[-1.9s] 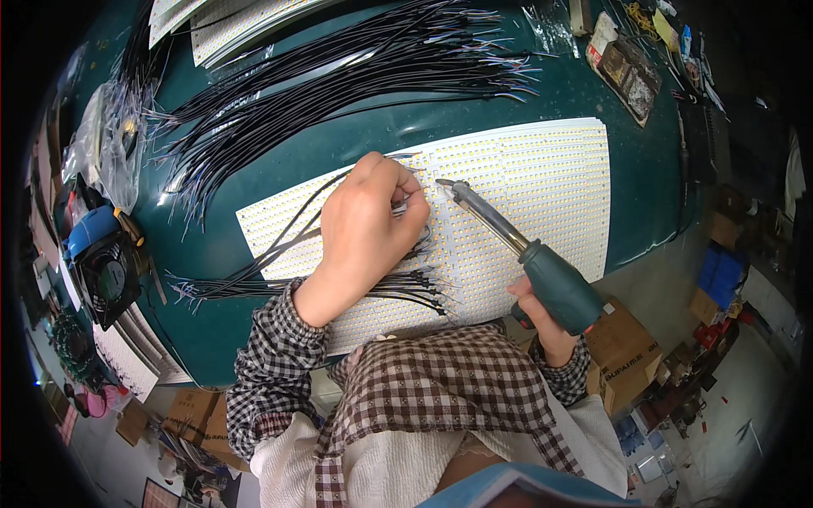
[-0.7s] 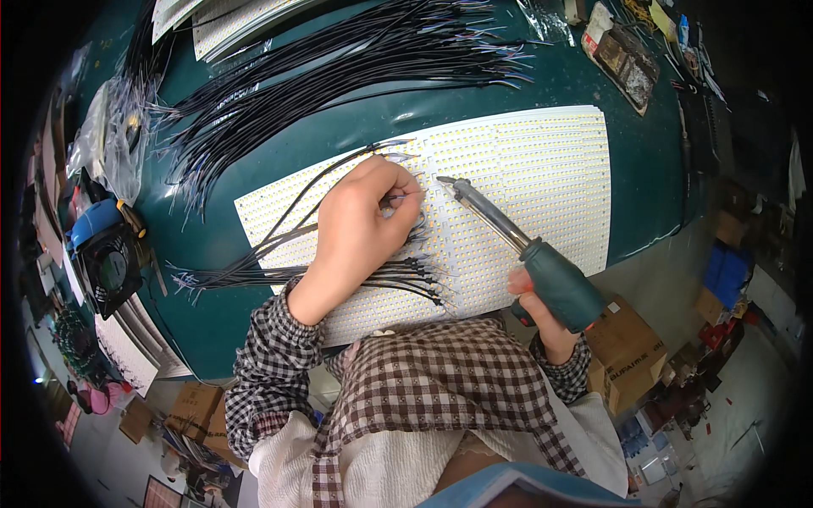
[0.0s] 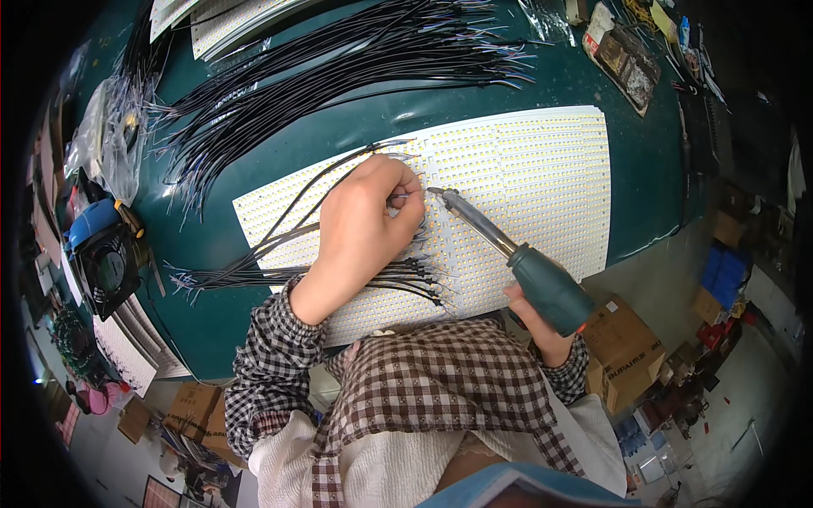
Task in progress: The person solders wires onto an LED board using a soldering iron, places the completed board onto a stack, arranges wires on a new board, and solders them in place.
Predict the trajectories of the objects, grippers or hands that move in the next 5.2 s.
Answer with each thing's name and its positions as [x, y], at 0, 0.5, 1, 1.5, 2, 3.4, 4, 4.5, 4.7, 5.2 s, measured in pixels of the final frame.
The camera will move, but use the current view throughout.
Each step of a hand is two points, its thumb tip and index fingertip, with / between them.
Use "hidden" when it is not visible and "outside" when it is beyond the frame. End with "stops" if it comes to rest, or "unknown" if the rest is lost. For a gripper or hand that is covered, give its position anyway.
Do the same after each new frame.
green soldering gun: [530, 265] [537, 265] [547, 262] [553, 262] [546, 268] [530, 273] [536, 274] [544, 270] stops
left hand: [411, 196]/[408, 195] [412, 198]/[407, 194] [410, 230]/[407, 223] [406, 219]/[400, 211] [415, 211]/[411, 210] [414, 207]/[411, 206] [412, 206]/[409, 206] [409, 236]/[406, 228] [407, 227]/[404, 219] [409, 220]/[407, 212]
right hand: [502, 301]/[522, 255] [503, 302]/[524, 255] [512, 298]/[525, 266] [518, 297]/[526, 280] [513, 299]/[531, 263] [501, 308]/[522, 263] [502, 309]/[524, 264] [507, 306]/[524, 271] [511, 304]/[525, 276] [517, 304]/[526, 286]

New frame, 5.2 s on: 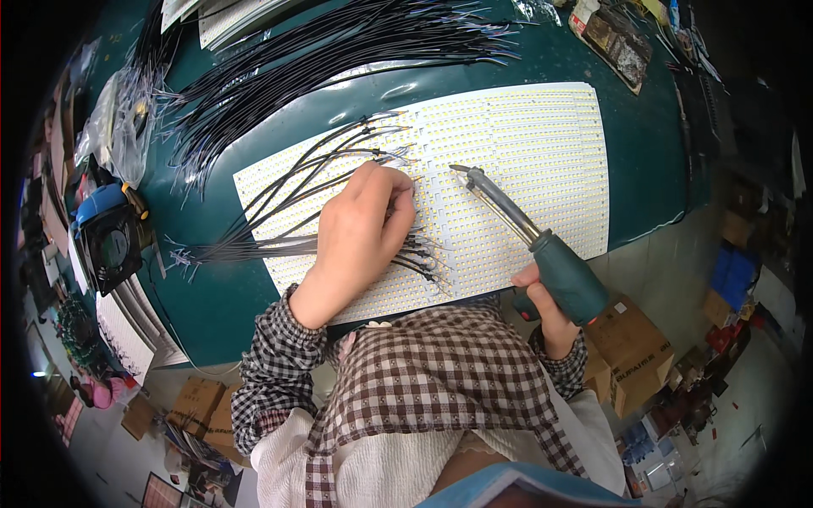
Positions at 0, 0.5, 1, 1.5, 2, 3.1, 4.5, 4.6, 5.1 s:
green soldering gun: [550, 251] [551, 249] [551, 249] [555, 249] [556, 252] [532, 266] [552, 261] stops
left hand: [403, 196]/[399, 187] [402, 216]/[403, 210] [399, 201]/[397, 197] [414, 200]/[407, 194] [415, 196]/[407, 192] [420, 195]/[416, 188] [400, 216]/[407, 205] [400, 212]/[406, 202] [393, 224]/[410, 215]
right hand: [517, 287]/[526, 267] [518, 284]/[527, 264] [519, 283]/[524, 268] [521, 282]/[527, 264] [522, 284]/[530, 263] [502, 302]/[522, 258] [516, 296]/[530, 271] [518, 296]/[529, 274] [526, 291]/[530, 277]

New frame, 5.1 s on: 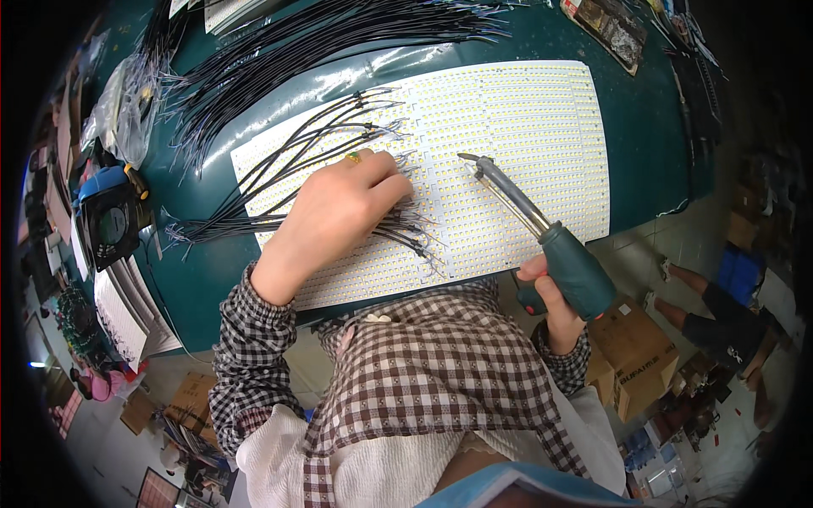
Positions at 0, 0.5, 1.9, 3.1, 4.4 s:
green soldering gun: [559, 245] [548, 256] [534, 261] [548, 257] [537, 269]
small bunch of black wires: [273, 222] [284, 220] [285, 221] [288, 220] [292, 219]
left hand: [386, 204]/[403, 193] [411, 188]/[406, 185] [409, 193]/[403, 188] [413, 196]/[405, 196] [414, 199]/[410, 200]
right hand: [526, 278]/[531, 263] [514, 290]/[532, 249] [499, 300]/[522, 252] [513, 292]/[531, 256] [503, 304]/[527, 260]

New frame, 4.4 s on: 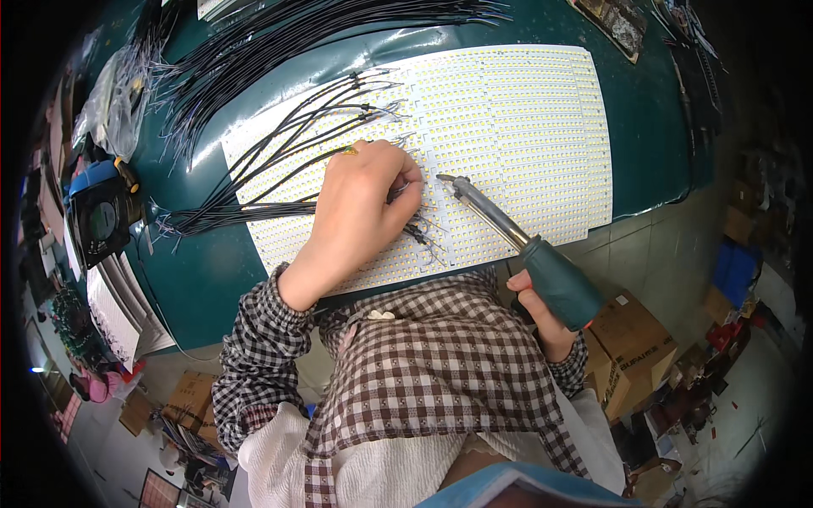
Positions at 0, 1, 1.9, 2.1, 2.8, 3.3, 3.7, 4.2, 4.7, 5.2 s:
left hand: [413, 185]/[409, 186] [410, 184]/[408, 181] [399, 206]/[405, 201] [399, 206]/[399, 197] [405, 208]/[408, 196] [412, 196]/[408, 194] [413, 200]/[410, 198] [412, 198]/[408, 199] [412, 200]/[409, 199] [415, 206]/[410, 199]
right hand: [505, 294]/[529, 249] [502, 296]/[526, 250] [512, 290]/[530, 256] [514, 289]/[533, 254] [518, 287]/[536, 251] [519, 290]/[539, 250] [508, 301]/[528, 256] [503, 303]/[525, 258] [512, 294]/[519, 275] [506, 301]/[528, 256]

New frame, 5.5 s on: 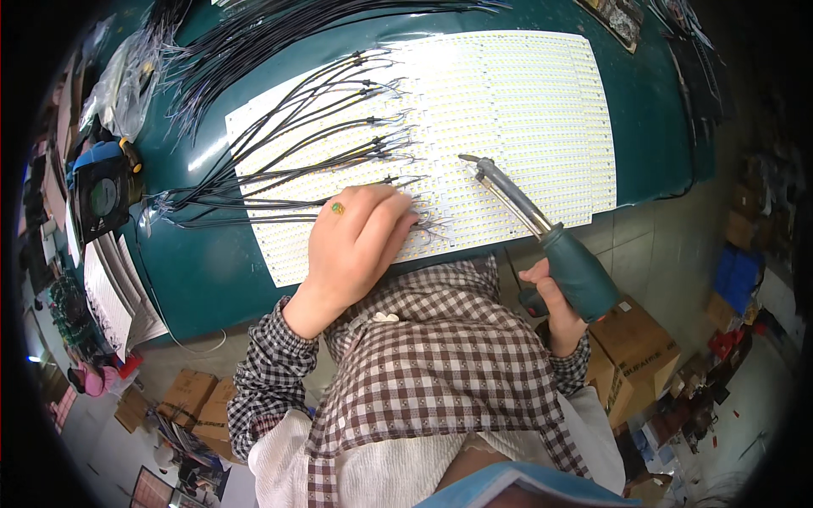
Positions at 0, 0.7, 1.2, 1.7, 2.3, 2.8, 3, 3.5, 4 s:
green soldering gun: [560, 245] [569, 251] [552, 262] [546, 264] [542, 265] [548, 267] [548, 267] [557, 263] [559, 263]
left hand: [407, 221]/[409, 206] [408, 194]/[407, 188] [413, 193]/[411, 188] stops
right hand: [525, 281]/[537, 254] [535, 282]/[548, 251] [519, 301]/[540, 253] [511, 304]/[533, 256] [508, 305]/[530, 257] [512, 305]/[533, 258] [512, 304]/[534, 258] [535, 297]/[530, 288] [539, 299]/[531, 287]

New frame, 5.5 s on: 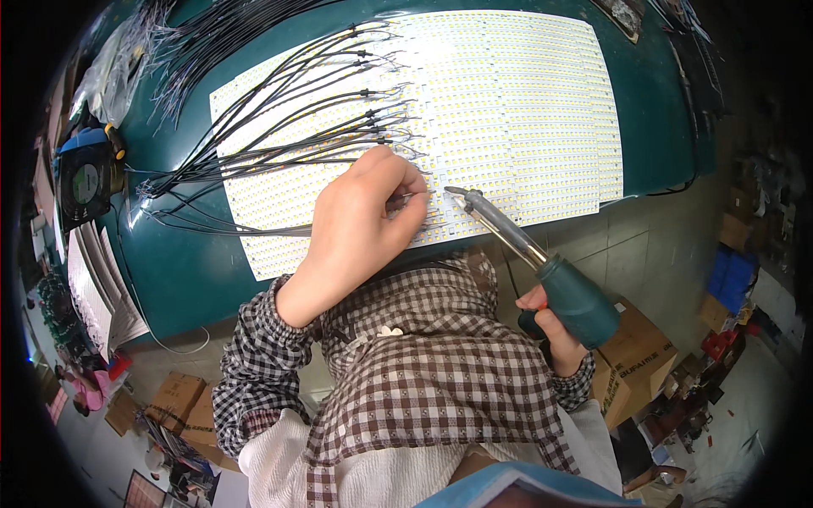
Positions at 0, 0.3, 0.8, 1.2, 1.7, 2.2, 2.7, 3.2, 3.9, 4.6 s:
green soldering gun: [558, 276] [553, 276] [547, 276] [549, 278] [555, 276] [560, 270] [563, 269] [553, 275] stops
left hand: [416, 196]/[410, 195] [418, 197]/[415, 195] [419, 197]/[416, 195] [420, 196]/[414, 195] [420, 199]/[416, 195] [406, 222]/[414, 209] [413, 202]/[408, 196] stops
right hand: [521, 314]/[542, 265] [515, 315]/[538, 264] [511, 316]/[536, 265] [509, 316]/[533, 266] [513, 313]/[537, 264] [540, 306]/[535, 294] [543, 303]/[534, 282] [517, 313]/[538, 264] stops

